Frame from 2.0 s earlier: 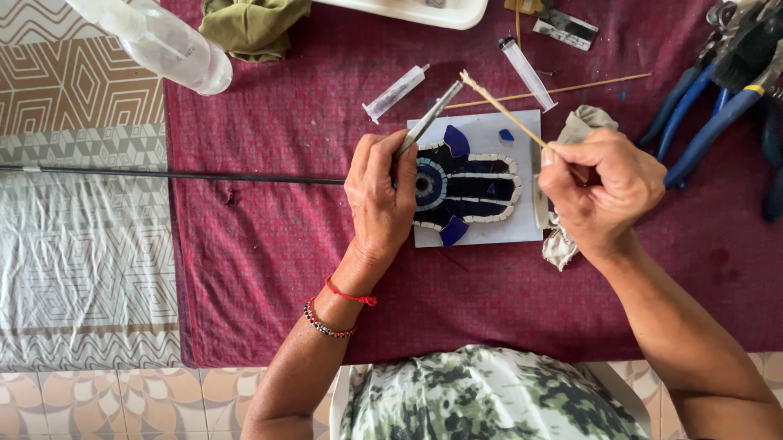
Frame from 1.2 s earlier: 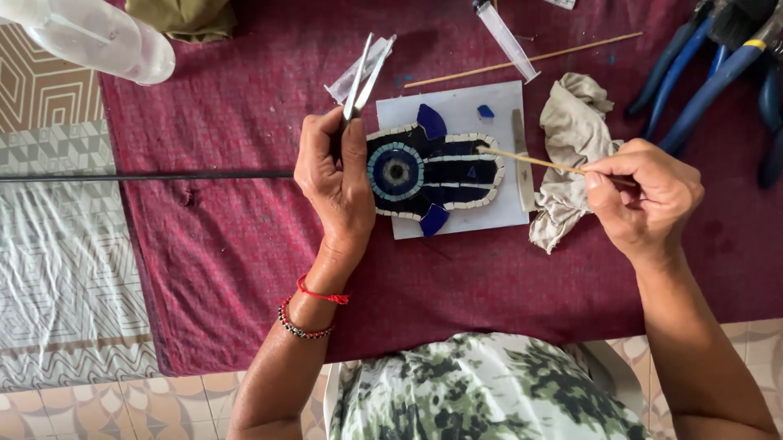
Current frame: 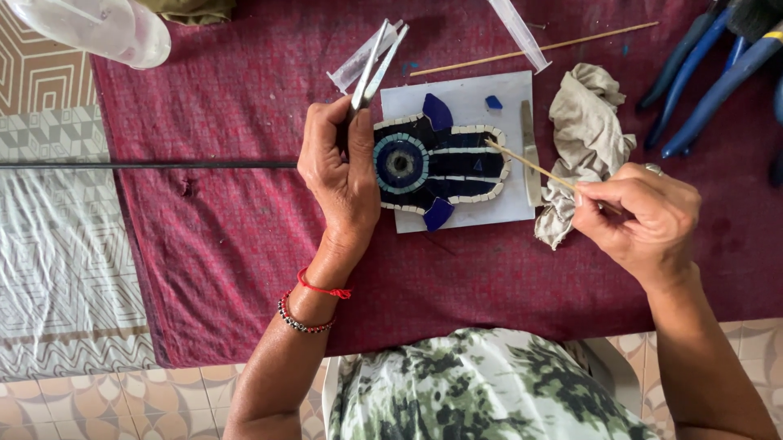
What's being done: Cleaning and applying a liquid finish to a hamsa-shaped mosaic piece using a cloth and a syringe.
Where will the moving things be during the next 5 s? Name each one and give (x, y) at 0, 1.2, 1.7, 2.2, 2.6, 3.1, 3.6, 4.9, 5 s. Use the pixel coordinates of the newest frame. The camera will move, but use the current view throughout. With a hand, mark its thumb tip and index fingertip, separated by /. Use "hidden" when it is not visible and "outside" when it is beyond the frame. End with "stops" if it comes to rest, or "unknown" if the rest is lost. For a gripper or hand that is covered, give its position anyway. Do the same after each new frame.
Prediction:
metal tweezers: (373, 70) (420, 93) (414, 90) (420, 90) (350, 59) (404, 70) (441, 47) outside outside
wooden stick with coated tip: (544, 172) (583, 131) (579, 99) (599, 83) (598, 87) (592, 74) (613, 76) outside outside
left hand: (361, 115)/(361, 109) (386, 118)/(383, 87) (374, 117)/(377, 93) (380, 122)/(379, 107) (327, 119)/(325, 112) (366, 114)/(367, 108) (396, 80)/(400, 75) (384, 66)/(363, 28) (375, 62)/(367, 27)
right hand: (580, 183)/(583, 190) (635, 165)/(613, 173) (588, 143)/(583, 141) (592, 152)/(597, 107) (612, 115)/(600, 109) (598, 119)/(587, 101) (610, 101)/(606, 92) (509, 41)/outside (508, 46)/(525, 19)

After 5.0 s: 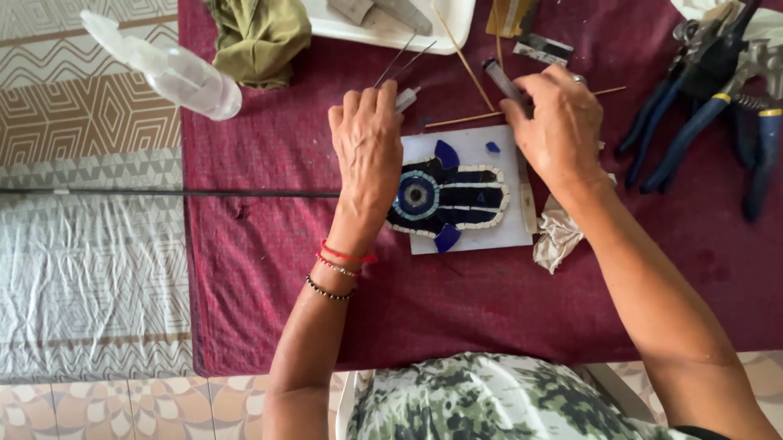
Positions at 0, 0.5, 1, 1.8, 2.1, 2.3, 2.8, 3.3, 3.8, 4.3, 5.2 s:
metal tweezers: (398, 65) (386, 79) stops
clear syringe barrel: (401, 103) (401, 120) (393, 123) (416, 135) (423, 131) (449, 142) (455, 148) (454, 148) (453, 146) (541, 145) (494, 158)
syringe plunger with black tip: (508, 89) (477, 155) (449, 156) (467, 172) (457, 206) (464, 217) (461, 195) (461, 194) (461, 195) (622, 122) (554, 135)
left hand: (398, 115)/(393, 90) (398, 105)/(404, 105) (404, 116)/(403, 106) (431, 131)/(434, 110) (435, 131)/(468, 105) (452, 148)/(459, 108) (496, 261)/(486, 170) (488, 255)/(479, 179) (487, 253)/(478, 171) (375, 157)/(330, 126) (344, 152)/(295, 122)
right hand: (505, 104)/(517, 84) (477, 172)/(491, 151) (460, 169)/(468, 162) (460, 190)/(480, 163) (453, 255)/(453, 168) (451, 252)/(455, 191) (453, 236)/(449, 206) (450, 234)/(452, 206) (452, 232)/(454, 204) (602, 128)/(571, 119) (562, 107)/(518, 142)

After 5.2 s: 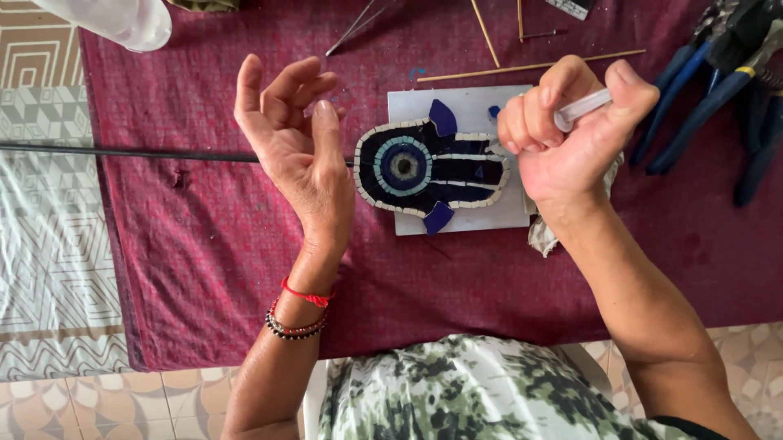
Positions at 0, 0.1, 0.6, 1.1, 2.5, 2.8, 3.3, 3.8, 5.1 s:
clear syringe barrel: (532, 132) (531, 133) (536, 135) (531, 137) (530, 136) (521, 161) (382, 64) (312, 63) (325, 64)
syringe plunger with black tip: (590, 104) (588, 105) (595, 110) (586, 116) (590, 122) (525, 243) (384, 100) (318, 96) (330, 97)
left hand: (321, 108)/(253, 62) (322, 109)/(256, 64) (328, 110)/(264, 66) (329, 109)/(266, 66) (332, 114)/(263, 67) (456, 173)/(478, 141) (400, 115)/(393, 63) (340, 95)/(335, 62) (350, 98)/(348, 68)
right hand: (614, 69)/(548, 110) (616, 72)/(551, 108) (620, 76)/(561, 115) (609, 78)/(556, 116) (631, 86)/(557, 108) (510, 278)/(485, 217) (543, 98)/(526, 101) (494, 109)/(497, 89) (493, 112)/(509, 106)

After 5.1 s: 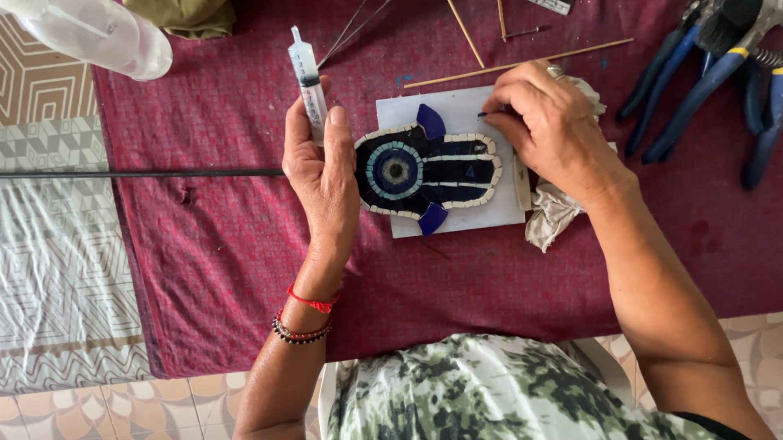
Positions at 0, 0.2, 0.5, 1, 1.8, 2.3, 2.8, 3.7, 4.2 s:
small blue glass tile: (483, 115) (488, 106) (503, 99) (508, 107) (480, 153) (482, 154) (481, 152) stops
right hand: (478, 115)/(493, 107) (488, 106)/(496, 99) (511, 98)/(505, 90) (517, 103)/(512, 99) (484, 150)/(486, 143) (483, 152)/(495, 141) (478, 149)/(492, 146) (480, 143)/(489, 141) (481, 140)/(495, 149)

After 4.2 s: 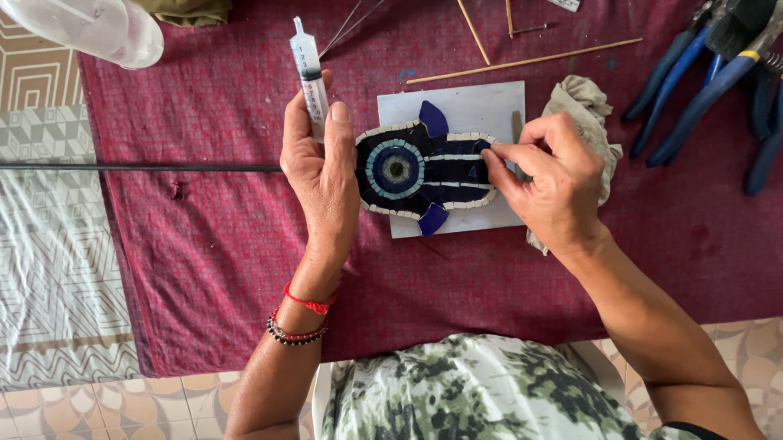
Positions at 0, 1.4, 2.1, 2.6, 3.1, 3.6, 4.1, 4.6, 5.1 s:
clear syringe barrel: (311, 75) (305, 72) (308, 74) (309, 73) (311, 75) (309, 76) (334, 82) (365, 96) (405, 116)
syringe plunger with black tip: (317, 104) (312, 102) (314, 103) (315, 104) (316, 105) (315, 107) (336, 113) (361, 129) (419, 174)
left hand: (336, 108)/(331, 84) (332, 108)/(328, 81) (334, 107)/(332, 82) (335, 105)/(330, 77) (336, 108)/(333, 80) (336, 108)/(333, 80) (358, 116)/(347, 98) (381, 133)/(367, 96) (413, 155)/(428, 119)
right hand: (484, 140)/(499, 149) (533, 167)/(535, 167) (530, 167)/(515, 176) (533, 172)/(529, 178) (522, 170)/(517, 175) (557, 153)/(574, 149) (524, 166)/(529, 167) (515, 158)/(521, 166) (479, 206)/(480, 190)

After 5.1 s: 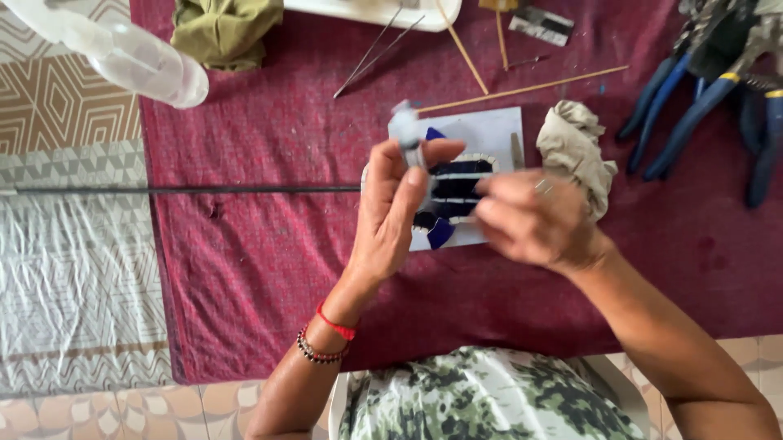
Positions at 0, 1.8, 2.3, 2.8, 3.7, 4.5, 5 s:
clear syringe barrel: (409, 141) (461, 188) (543, 148) (502, 146) stops
syringe plunger with black tip: (422, 189) (500, 260) (619, 97) (558, 105) (552, 119) (550, 122) (550, 125)
left hand: (416, 173)/(429, 143) (461, 210)/(482, 200) (320, 148)/(315, 131) (294, 143)/(286, 129) (310, 144)/(305, 130) stops
right hand: (477, 217)/(477, 203) (467, 227)/(484, 235) (672, 119)/(563, 122) (610, 86)/(536, 148) (568, 89)/(540, 107) (566, 91)/(539, 111) (564, 95)/(538, 113)

